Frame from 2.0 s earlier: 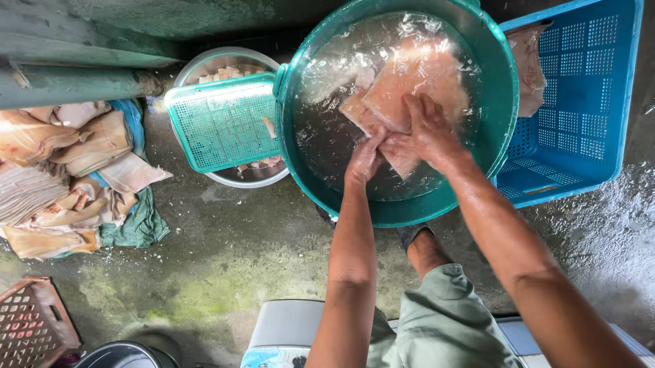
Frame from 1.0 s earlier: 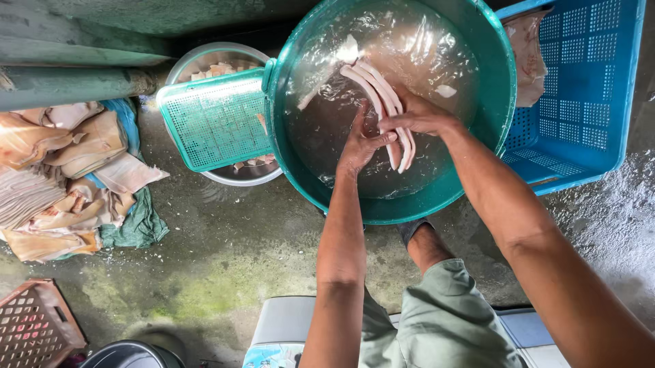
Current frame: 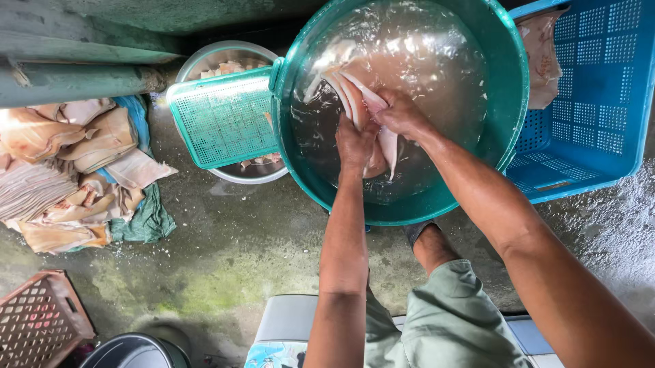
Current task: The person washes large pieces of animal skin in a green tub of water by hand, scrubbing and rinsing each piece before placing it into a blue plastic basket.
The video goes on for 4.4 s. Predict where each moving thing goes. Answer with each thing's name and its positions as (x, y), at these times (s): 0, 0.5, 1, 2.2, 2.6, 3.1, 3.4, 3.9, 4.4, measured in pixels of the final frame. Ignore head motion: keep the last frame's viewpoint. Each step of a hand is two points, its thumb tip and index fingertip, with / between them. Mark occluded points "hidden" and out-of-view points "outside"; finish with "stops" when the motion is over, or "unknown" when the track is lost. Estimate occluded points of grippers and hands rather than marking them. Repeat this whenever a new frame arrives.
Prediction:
bunch of pink animal skin sheets: (368, 110) (383, 109) (389, 114) (428, 141) (443, 146) (418, 150) (412, 145) (411, 143) (401, 142)
left hand: (375, 124)/(357, 113) (376, 123)/(361, 107) (359, 124)/(352, 111) (403, 136)/(396, 127) (419, 153)/(406, 123) (395, 153)/(388, 156) (389, 154)/(377, 153) (379, 151)/(376, 147) (380, 156)/(372, 149)
right hand: (377, 115)/(370, 107) (394, 126)/(383, 109) (382, 111)/(371, 59) (432, 186)/(404, 165) (450, 199)/(443, 185) (439, 163)/(444, 163) (431, 181)/(428, 160) (420, 185)/(417, 177) (410, 180)/(410, 179)

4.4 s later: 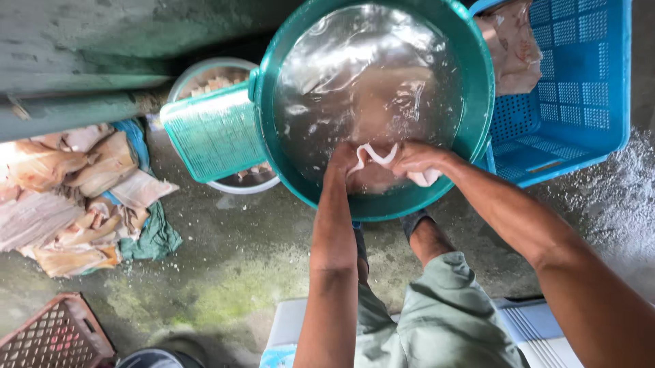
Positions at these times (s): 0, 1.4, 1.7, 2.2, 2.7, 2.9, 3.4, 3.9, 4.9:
bunch of pink animal skin sheets: (387, 138) (366, 114) (371, 115) (346, 94) (365, 111) (365, 106) (373, 88) (357, 94) (389, 90)
left hand: (369, 153)/(362, 148) (337, 124)/(333, 114) (356, 131)/(358, 131) (332, 118)/(320, 119) (348, 130)/(348, 126) (360, 139)/(358, 132) (327, 123)/(349, 119) (329, 128)/(324, 122) (355, 130)/(358, 123)
right hand: (397, 173)/(397, 172) (374, 83)/(385, 62) (368, 124)/(367, 108) (393, 103)/(393, 102) (436, 121)/(432, 114) (410, 63)/(404, 59) (362, 133)/(357, 100) (394, 120)/(422, 80) (427, 78)/(438, 61)

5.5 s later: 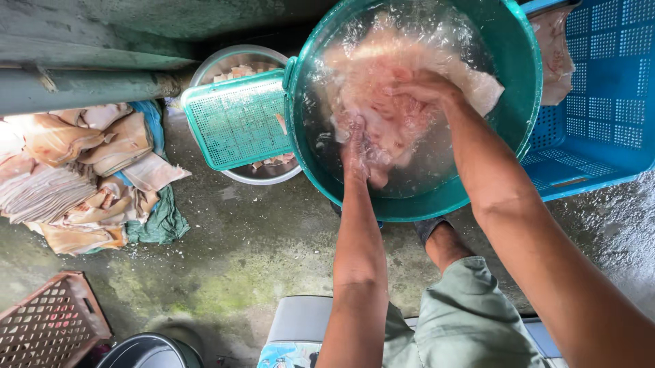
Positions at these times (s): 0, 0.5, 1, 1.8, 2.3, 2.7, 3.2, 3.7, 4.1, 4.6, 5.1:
bunch of pink animal skin sheets: (399, 100) (399, 106) (449, 72) (455, 85) (457, 82) (488, 77) (595, 87) (617, 98) (549, 89) (506, 101) (548, 72)
left hand: (361, 119)/(362, 118) (366, 133)/(356, 115) (398, 137)/(380, 104) (412, 134)/(400, 100) (411, 130)/(402, 112) (440, 127)/(430, 87) (529, 141)/(515, 101) (576, 130)/(565, 104) (525, 115)/(517, 103) (476, 109)/(467, 91) (593, 75)/(636, 31)
right hand: (391, 94)/(401, 82) (422, 123)/(419, 95) (478, 117)/(484, 91) (487, 116)/(501, 97) (480, 128)/(490, 108) (509, 117)/(515, 100) (616, 131)/(624, 115) (645, 127)/outside (580, 95)/(598, 82) (509, 115)/(516, 100) (580, 94)/(615, 56)

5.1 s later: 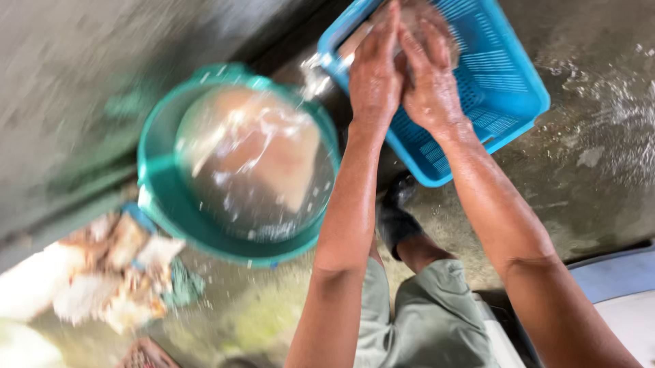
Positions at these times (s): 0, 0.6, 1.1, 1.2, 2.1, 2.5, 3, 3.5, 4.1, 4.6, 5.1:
bunch of pink animal skin sheets: (261, 148) (297, 155) (270, 159) (260, 156) (292, 150) (274, 162) (268, 165) (274, 168) (267, 149) (254, 162) (271, 163)
left hand: (403, 52)/(393, 6) (278, 179)/(265, 168) (300, 189)/(277, 161) (277, 176)/(273, 163) (291, 177)/(290, 173) (267, 176)/(281, 164) (287, 173)/(295, 164) (287, 173)/(299, 161) (262, 177)/(255, 170) (255, 197)/(251, 194) (260, 199)/(250, 197)
right hand: (405, 74)/(404, 30) (319, 127)/(341, 96) (292, 162)/(297, 144) (270, 170)/(265, 151) (308, 110)/(311, 97) (281, 165)/(284, 154) (273, 179)/(258, 157) (272, 166)/(257, 163) (341, 118)/(338, 109) (314, 137)/(312, 131) (332, 129)/(331, 126)

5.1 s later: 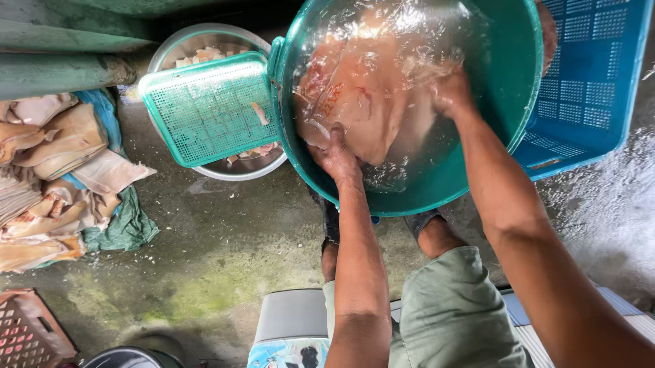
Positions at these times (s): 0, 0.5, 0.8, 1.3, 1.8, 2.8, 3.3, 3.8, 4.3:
bunch of pink animal skin sheets: (363, 92) (377, 98) (374, 94) (381, 103) (363, 97) (358, 85) (363, 86) (355, 84) (368, 91)
left hand: (339, 128)/(310, 123) (333, 125)/(323, 117) (330, 127)/(319, 119) (327, 125)/(313, 121) (330, 126)/(306, 126) (354, 135)/(342, 131) (346, 124)/(350, 114) (346, 116)/(355, 116) (367, 118)/(359, 106)
right hand: (431, 87)/(429, 83) (462, 106)/(461, 102) (438, 30)/(437, 32) (446, 76)/(456, 58) (397, 22)/(401, 27) (389, 13)/(388, 4) (416, 118)/(421, 97) (363, 126)/(356, 101) (384, 78)/(384, 63)

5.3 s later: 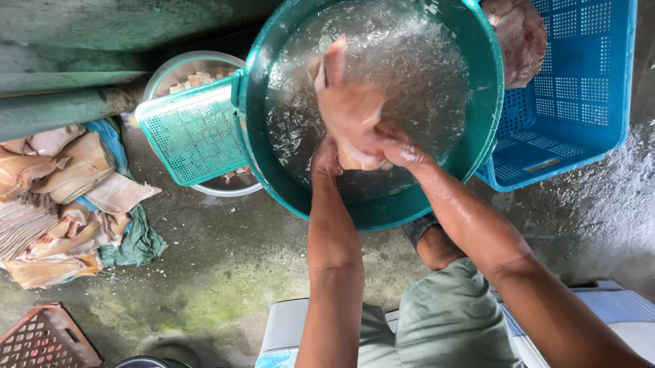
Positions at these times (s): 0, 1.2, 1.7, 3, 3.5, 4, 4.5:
bunch of pink animal skin sheets: (351, 112) (367, 91) (395, 94) (331, 96) (387, 73) (422, 69) (424, 88)
left hand: (337, 118)/(339, 115) (345, 120)/(338, 104) (341, 108)/(340, 100) (303, 105)/(304, 90) (348, 123)/(340, 97) (373, 113)/(364, 58) (376, 121)/(371, 96)
right hand: (363, 137)/(368, 135) (408, 77)/(406, 80) (524, 93)/(518, 72) (358, 110)/(357, 106) (408, 120)/(418, 87) (451, 122)/(478, 90) (447, 132)/(461, 117)

